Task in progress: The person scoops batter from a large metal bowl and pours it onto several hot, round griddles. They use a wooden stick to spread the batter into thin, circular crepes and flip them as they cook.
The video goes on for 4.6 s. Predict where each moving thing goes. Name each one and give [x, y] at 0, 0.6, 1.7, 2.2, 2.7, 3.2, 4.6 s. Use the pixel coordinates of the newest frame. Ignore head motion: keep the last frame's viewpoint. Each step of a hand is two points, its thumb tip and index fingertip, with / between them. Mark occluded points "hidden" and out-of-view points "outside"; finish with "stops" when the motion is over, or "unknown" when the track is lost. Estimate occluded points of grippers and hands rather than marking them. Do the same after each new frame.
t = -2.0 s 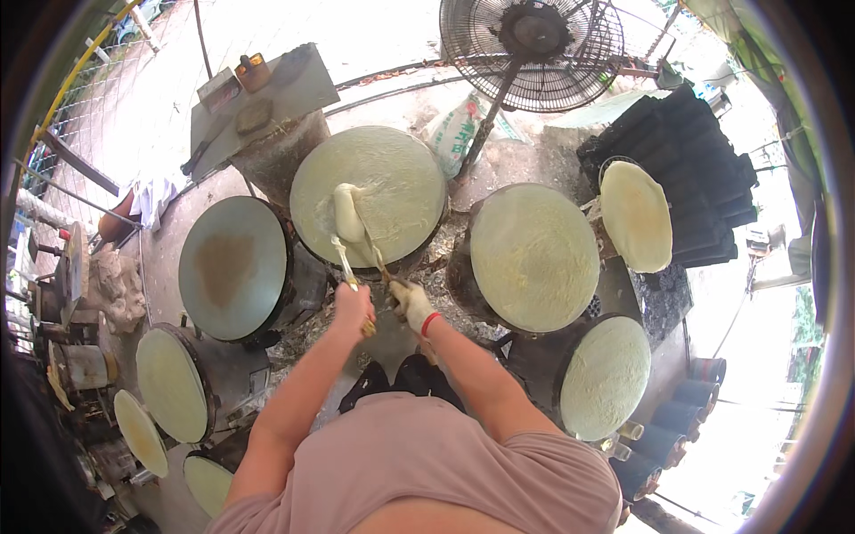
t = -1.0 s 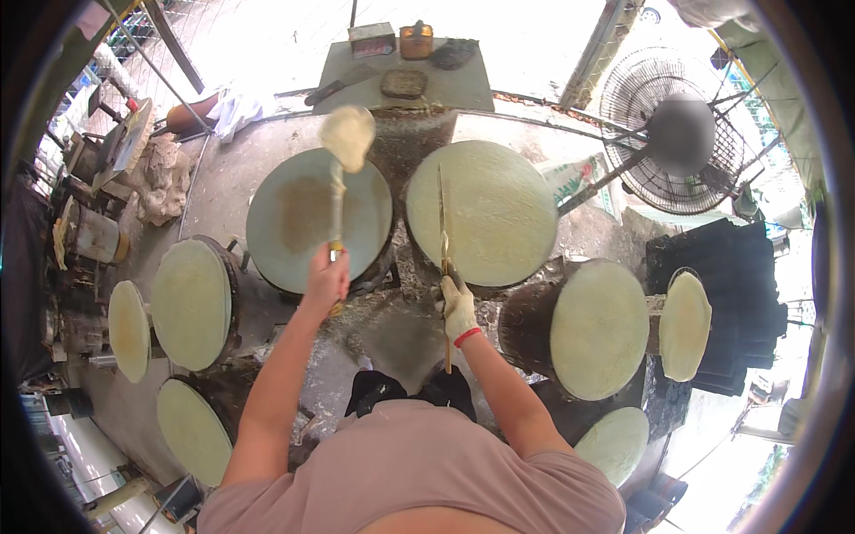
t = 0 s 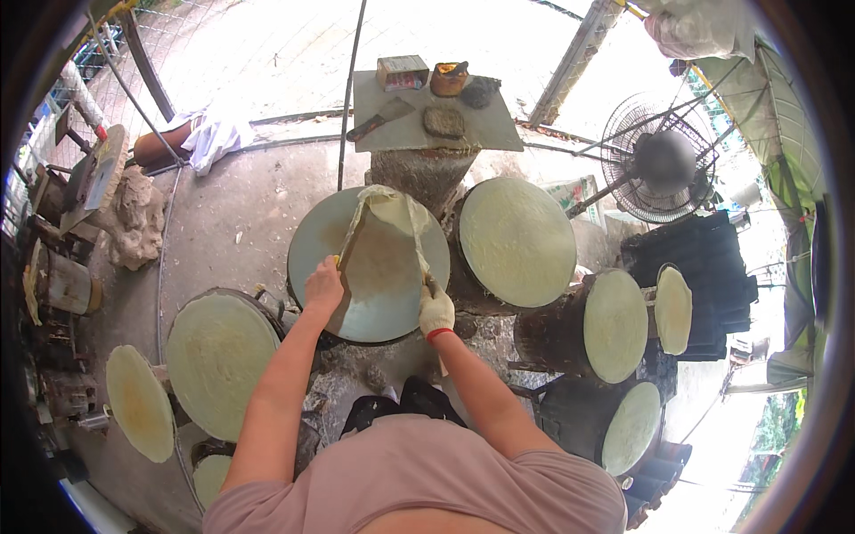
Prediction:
long-handled metal ladle: [353, 230] [327, 233] [267, 275] [281, 325] [303, 350] [363, 383] [269, 459]
flat wooden spreading stick: [426, 274] [395, 263] [398, 265] [367, 252] [397, 279] [409, 239] [376, 364]
left hand: [338, 273]/[331, 260] [305, 283]/[303, 260] [289, 321]/[288, 318] [311, 353]/[312, 353] [341, 383]/[337, 384] [388, 427]/[374, 421] [319, 494]/[312, 485]
right hand: [426, 288]/[430, 277] [396, 276]/[394, 276] [407, 272]/[403, 267] [387, 259]/[383, 261] [425, 265]/[427, 272] [412, 246]/[411, 252] [374, 375]/[371, 373]

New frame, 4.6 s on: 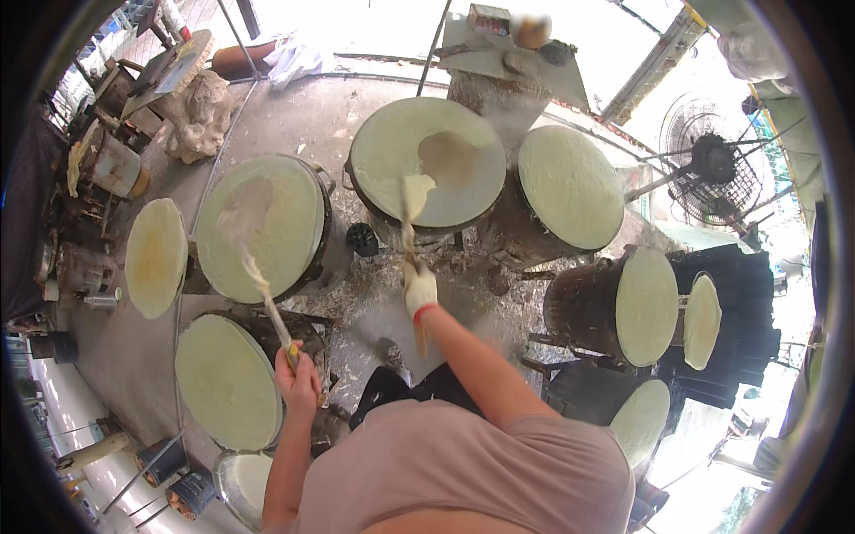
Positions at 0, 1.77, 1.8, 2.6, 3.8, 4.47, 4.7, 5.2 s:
long-handled metal ladle: [269, 296] [432, 247] [431, 246] [381, 248] [417, 263] [433, 218] [420, 257] [249, 432]
flat wooden spreading stick: [410, 254] [498, 174] [496, 169] [494, 238] [488, 170] [499, 207] [456, 255] [288, 309]
left hand: [303, 355]/[300, 343] [448, 309]/[447, 304] [447, 306]/[447, 302] [391, 303]/[392, 297] [427, 289]/[431, 297] [450, 256]/[454, 261] [431, 288]/[439, 289] [280, 447]/[280, 446]
right hand: [406, 262]/[402, 265] [499, 186]/[499, 186] [499, 176]/[498, 175] [500, 248]/[493, 244] [489, 171]/[485, 173] [498, 219]/[490, 215] [469, 255]/[461, 254] [283, 321]/[292, 318]

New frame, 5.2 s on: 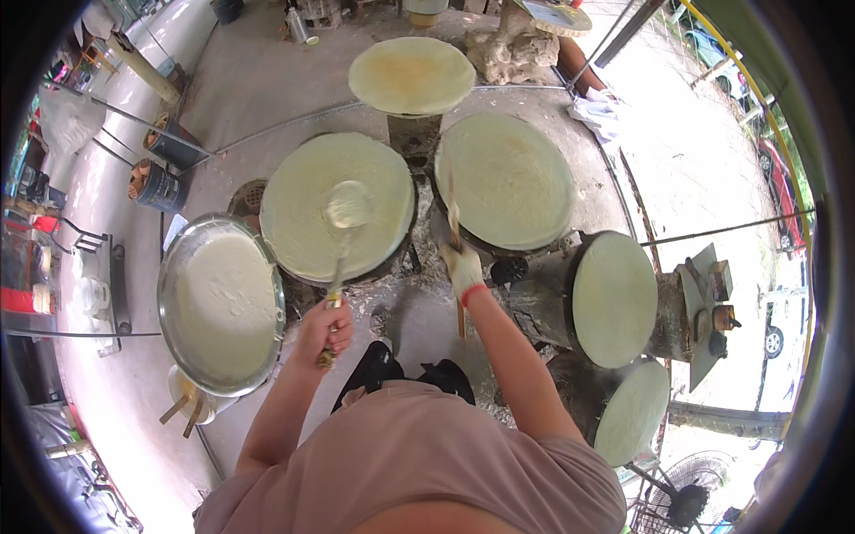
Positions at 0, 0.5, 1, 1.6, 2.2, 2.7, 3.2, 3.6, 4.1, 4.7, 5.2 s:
long-handled metal ladle: [339, 267] [215, 260] [221, 263] [321, 221] [304, 228] [252, 248] [245, 254] [236, 274] [214, 324] [228, 318] [107, 271]
flat wooden spreading stick: [456, 243] [401, 172] [415, 203] [572, 200] [568, 211] [562, 148] outside [394, 81] [329, 137] [245, 279] [140, 258]
thin round pale crepe: [335, 206] [328, 200] [345, 180] [498, 179] [496, 180] [494, 170] [470, 68] [416, 58] [412, 76] stops
left hand: [344, 308]/[344, 307] [222, 285]/[223, 285] [227, 285]/[230, 288] [311, 250]/[324, 247] [298, 252]/[309, 252] [253, 270]/[261, 270] [250, 275]/[256, 273] [244, 296]/[251, 292] [226, 342]/[234, 338] [246, 340]/[247, 341] [127, 301]/[126, 303]
right hand: [445, 244]/[446, 249] [384, 183]/[386, 189] [405, 193]/[406, 192] [565, 206]/[567, 217] [555, 217]/[561, 224] [547, 162]/[550, 160] [486, 3]/[492, 6] [408, 80]/[406, 80] [342, 149]/[337, 146] [245, 281]/[260, 283] [141, 258]/[147, 262]

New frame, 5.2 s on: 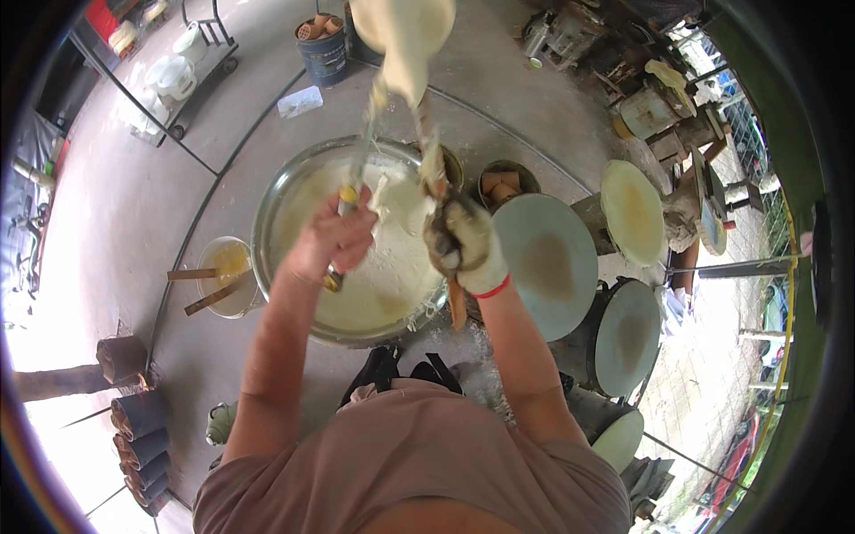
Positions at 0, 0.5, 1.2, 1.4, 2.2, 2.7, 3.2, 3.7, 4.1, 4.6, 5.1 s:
long-handled metal ladle: [366, 140] [540, 333] [661, 375] [632, 353] [641, 308] [634, 291] [621, 294] [618, 282] [613, 294] [573, 347] [568, 363]
flat wooden spreading stick: [437, 187] [557, 324] [612, 408] [603, 398] [619, 371] [627, 364] [629, 352] [626, 347] [637, 358] [630, 366] [617, 375]
left hand: [367, 209]/[359, 209] [523, 358]/[514, 363] [636, 393]/[636, 388] [615, 356]/[617, 350] [620, 303]/[626, 295] [605, 278]/[623, 278] [590, 282]/[610, 283] [593, 311]/[593, 300] [596, 329]/[591, 328] [550, 376]/[551, 364] [542, 392]/[546, 378]
right hand: [454, 199]/[430, 195] [560, 330]/[551, 318] [608, 415]/[607, 407] [596, 402]/[595, 402] [619, 373]/[618, 369] [625, 369]/[618, 366] [624, 359]/[622, 355] [627, 361]/[624, 357] [638, 359]/[632, 355] [632, 370]/[628, 374] [620, 381]/[616, 385]

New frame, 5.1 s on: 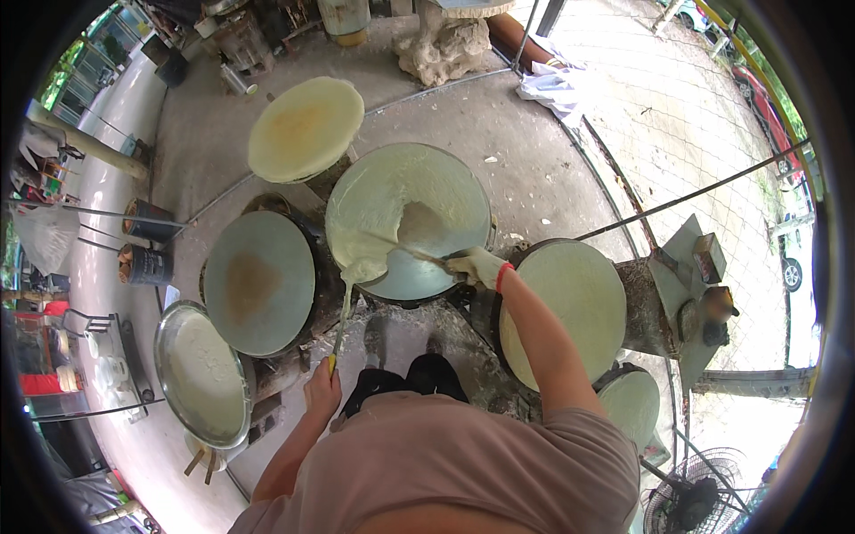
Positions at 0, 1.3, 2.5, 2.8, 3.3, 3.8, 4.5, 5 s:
long-handled metal ladle: [342, 323] [205, 328] [317, 341] [316, 328] [301, 319] [331, 324] [345, 298] [327, 302]
flat wooden spreading stick: [434, 260] [364, 306] [434, 341] [461, 263] [457, 290] [446, 253] [452, 294] [460, 288]
left hand: [335, 373]/[326, 359] [214, 373]/[217, 361] [320, 391]/[323, 381] [315, 380]/[319, 370] [297, 362]/[301, 354] [322, 361]/[327, 357] [356, 329]/[351, 331] [332, 339]/[333, 344]
right hand: [448, 259]/[450, 267] [353, 310]/[355, 307] [439, 348]/[444, 347] [454, 282]/[461, 270] [441, 299]/[447, 288] [452, 269]/[451, 261] [460, 307]/[452, 309] [451, 302]/[450, 292]

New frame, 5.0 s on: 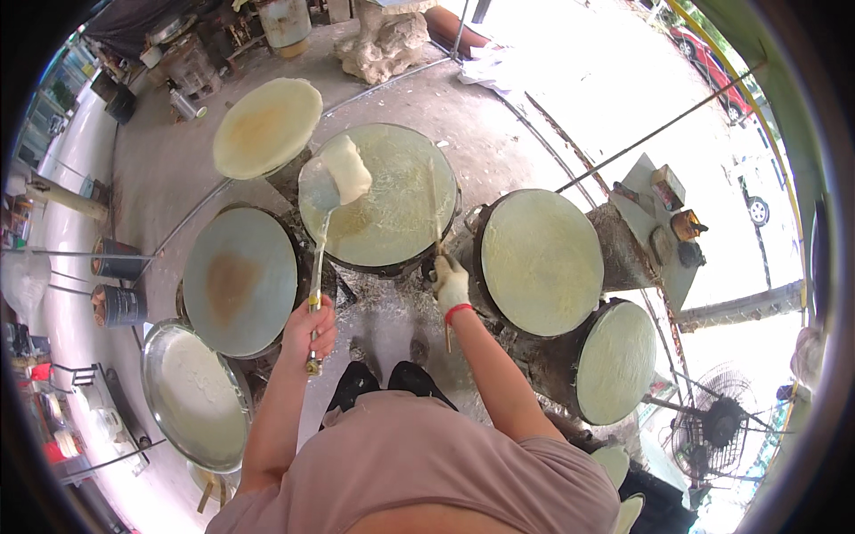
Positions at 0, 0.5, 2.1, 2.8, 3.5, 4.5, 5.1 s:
long-handled metal ladle: [319, 260] [233, 286] [189, 300] [168, 338] [220, 371] [237, 394] [185, 459]
flat wooden spreading stick: [440, 247] [378, 268] [254, 275] [260, 270] [269, 275] [278, 324] [264, 376]
left hand: [328, 298]/[330, 303] [258, 329]/[259, 327] [189, 341]/[184, 321] [191, 366]/[189, 357] [241, 402]/[232, 395] [260, 437]/[246, 426] [214, 483]/[209, 472]
right hand: [434, 261]/[431, 253] [384, 280]/[381, 269] [263, 284]/[269, 282] [260, 270]/[264, 270] [279, 270]/[281, 269] [292, 322]/[296, 327] [262, 388]/[270, 383]

